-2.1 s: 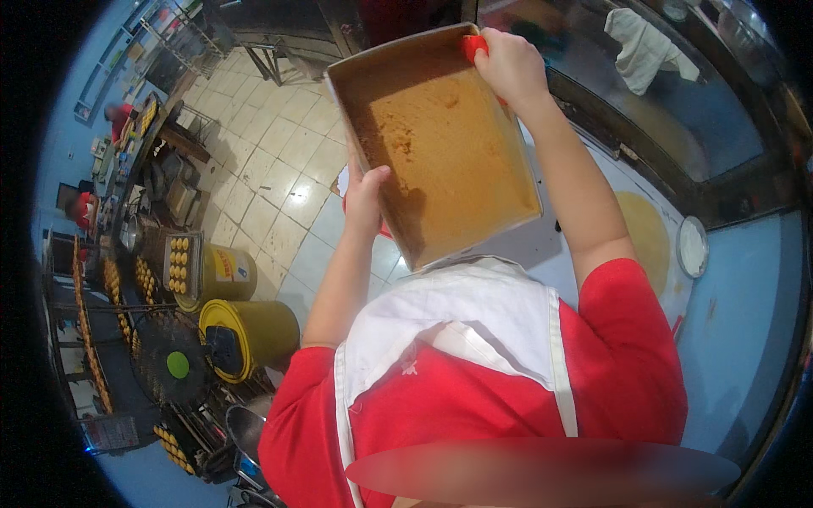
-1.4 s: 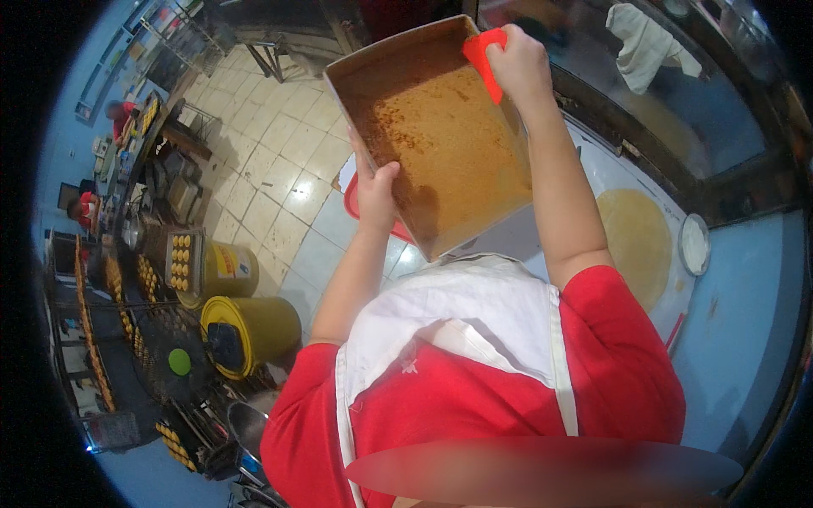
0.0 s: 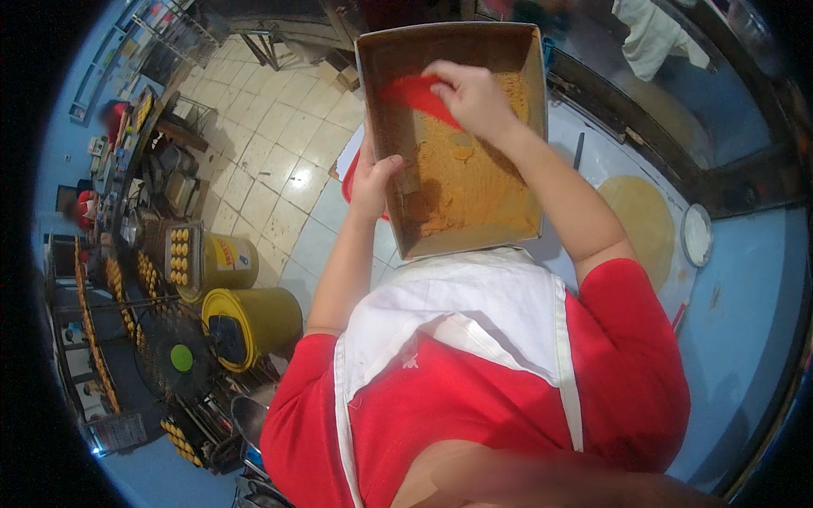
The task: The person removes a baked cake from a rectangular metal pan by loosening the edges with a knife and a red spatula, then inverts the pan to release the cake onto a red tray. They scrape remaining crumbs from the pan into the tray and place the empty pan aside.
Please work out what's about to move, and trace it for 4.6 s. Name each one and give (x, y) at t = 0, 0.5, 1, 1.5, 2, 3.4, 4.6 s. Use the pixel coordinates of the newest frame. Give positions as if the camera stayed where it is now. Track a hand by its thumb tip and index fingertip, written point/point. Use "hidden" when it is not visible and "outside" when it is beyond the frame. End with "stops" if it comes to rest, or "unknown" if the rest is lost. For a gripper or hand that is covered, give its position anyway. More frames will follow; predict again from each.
rectangular metal baking pan: (453, 140) (450, 137) (452, 138) (453, 113) (442, 124) (469, 147) (469, 145)
red plastic scraper: (422, 98) (445, 58) (418, 115) (517, 44) (490, 68) (465, 92) (442, 69)
left hand: (396, 160)/(380, 112) (393, 160)/(374, 114) (397, 158)/(369, 101) (306, 187)/(310, 121) (391, 172)/(349, 128) (381, 166)/(354, 106) (413, 186)/(394, 133)
right hand: (433, 94)/(423, 81) (465, 65)/(447, 51) (442, 99)/(436, 89) (532, 35)/(536, 28) (501, 74)/(507, 62) (488, 88)/(489, 79) (451, 63)/(442, 43)

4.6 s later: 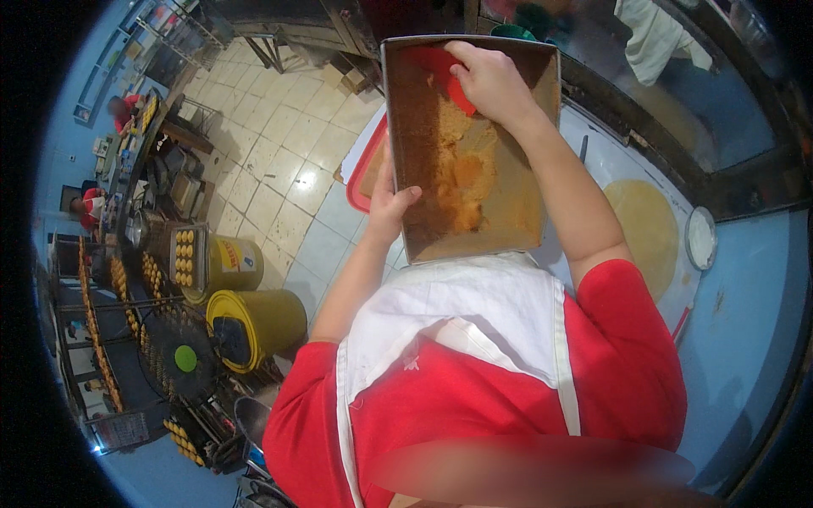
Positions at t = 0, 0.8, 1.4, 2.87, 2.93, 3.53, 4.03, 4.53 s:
rectangular metal baking pan: (473, 150) (466, 136) (446, 135) (448, 127) (449, 128) (446, 142) (429, 104) (456, 126)
red plastic scraper: (445, 74) (438, 161) (445, 167) (422, 189) (422, 179) (460, 68) (516, 52) (437, 114)
left hand: (417, 191)/(397, 137) (405, 179)/(389, 125) (390, 177)/(377, 127) (384, 162)/(380, 129) (385, 163)/(378, 129) (391, 169)/(367, 108) (378, 172)/(363, 137) (393, 177)/(381, 138)
right hand: (454, 68)/(445, 48) (457, 149)/(435, 142) (469, 147)/(449, 140) (438, 171)/(414, 165) (439, 165)/(415, 160) (486, 59)/(489, 49) (531, 52)/(537, 44) (474, 119)/(459, 111)

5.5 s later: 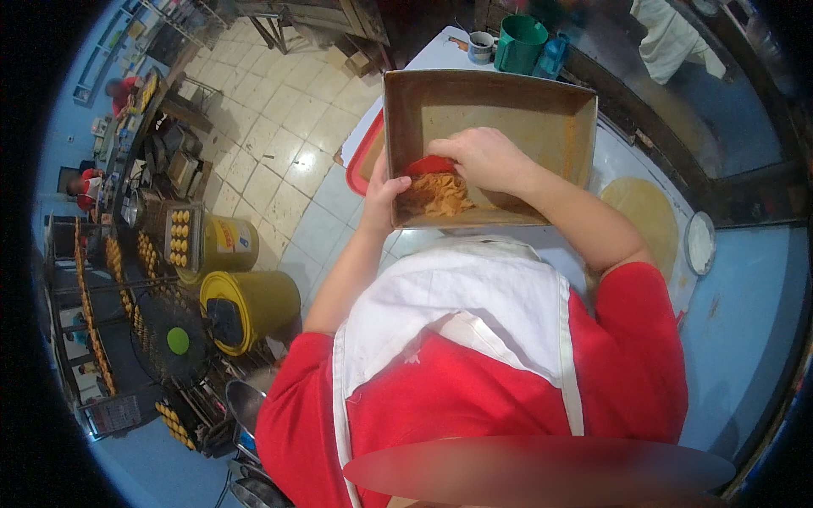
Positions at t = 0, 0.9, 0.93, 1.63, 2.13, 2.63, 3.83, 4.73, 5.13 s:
rectangular metal baking pan: (489, 146) (486, 156) (489, 149) (477, 141) (470, 124) (419, 133) (247, 222) (198, 213) (196, 156)
red plastic scraper: (431, 166) (429, 104) (436, 88) (414, 87) (415, 133) (401, 146) (318, 249) (275, 170) (256, 129)
left hand: (406, 181)/(405, 136) (402, 180)/(408, 150) (403, 179)/(409, 148) (396, 170)/(398, 134) (392, 164)/(393, 124) (385, 175)/(372, 132) (255, 279)/(264, 267) (198, 257)/(201, 252) (161, 215)/(171, 207)
right hand: (452, 151)/(435, 143) (450, 112)/(446, 104) (453, 93)/(450, 85) (440, 99)/(426, 84) (438, 122)/(413, 117) (455, 147)/(423, 138) (322, 232)/(311, 229) (250, 174)/(261, 171) (239, 129)/(249, 128)

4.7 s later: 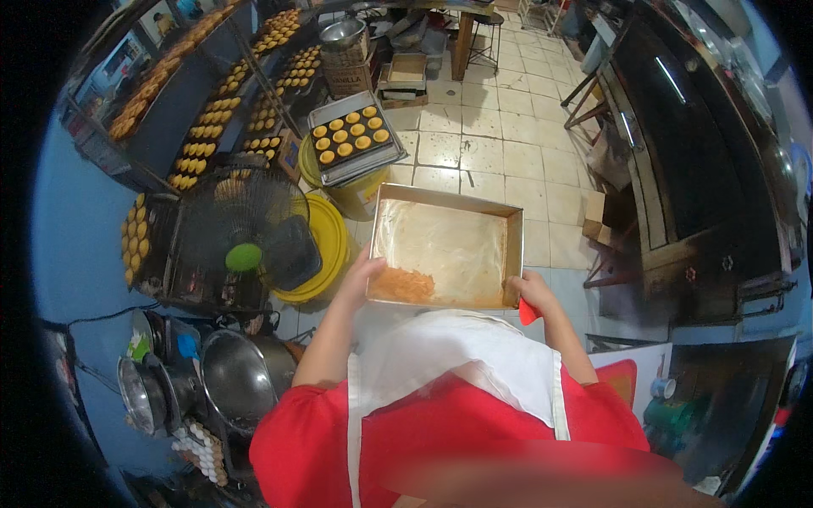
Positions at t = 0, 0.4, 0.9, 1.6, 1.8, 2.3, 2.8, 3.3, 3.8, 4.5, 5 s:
rectangular metal baking pan: (446, 246) (486, 160) (450, 76) (375, 26) (347, 23) (343, 29) hidden hidden hidden hidden hidden
red plastic scraper: (526, 312) (544, 234) (503, 119) (411, 52) (374, 45) (380, 51) (375, 94) (370, 172) (369, 284) outside hidden
left hand: (381, 261)/(379, 242) (388, 136)/(403, 140) (418, 107)/(419, 109) (363, 92)/(361, 92) (377, 92)/(369, 95) (430, 67)/(427, 79) (467, 95)/(465, 109) (493, 178)/(494, 198) (494, 283)/(498, 303) (524, 465)/(527, 476) (535, 506)/(544, 507)
right hand: (509, 279)/(511, 281) (534, 206)/(537, 214) (490, 104)/(494, 112) (400, 42)/(405, 47) (366, 36)/(372, 41) (363, 48)/(361, 51) (408, 82)/(408, 85) (393, 148)/(393, 152) (364, 297)/(360, 300) outside unknown

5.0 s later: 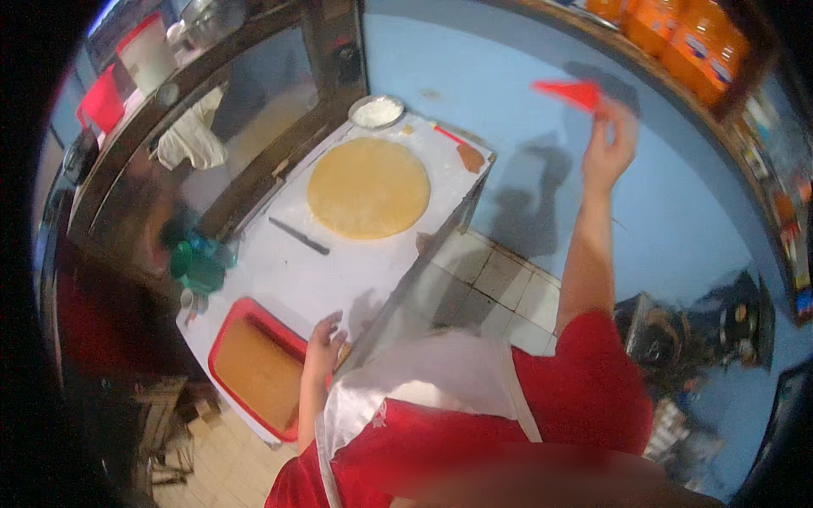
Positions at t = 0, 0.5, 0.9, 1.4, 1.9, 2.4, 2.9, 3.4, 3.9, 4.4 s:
black-handled knife: (299, 236) (299, 236) (299, 236) (306, 245) (332, 287) (338, 290) stops
left hand: (345, 335)/(340, 317) (367, 353)/(350, 342) (389, 421)/(371, 415) (354, 491)/(336, 488) (297, 436)/(277, 428) (285, 428)/(265, 416) (266, 419)/(254, 412) (259, 409)/(266, 400) (238, 391)/(242, 386) (221, 372)/(233, 362)
right hand: (599, 117)/(597, 109) (561, 26)/(567, 19) (333, 241)/(326, 239) (326, 257)/(330, 252) (355, 302)/(358, 305) (334, 332)/(331, 323) (311, 344)/(312, 333) (290, 355)/(300, 352) (269, 323)/(278, 319) (243, 312)/(250, 314)

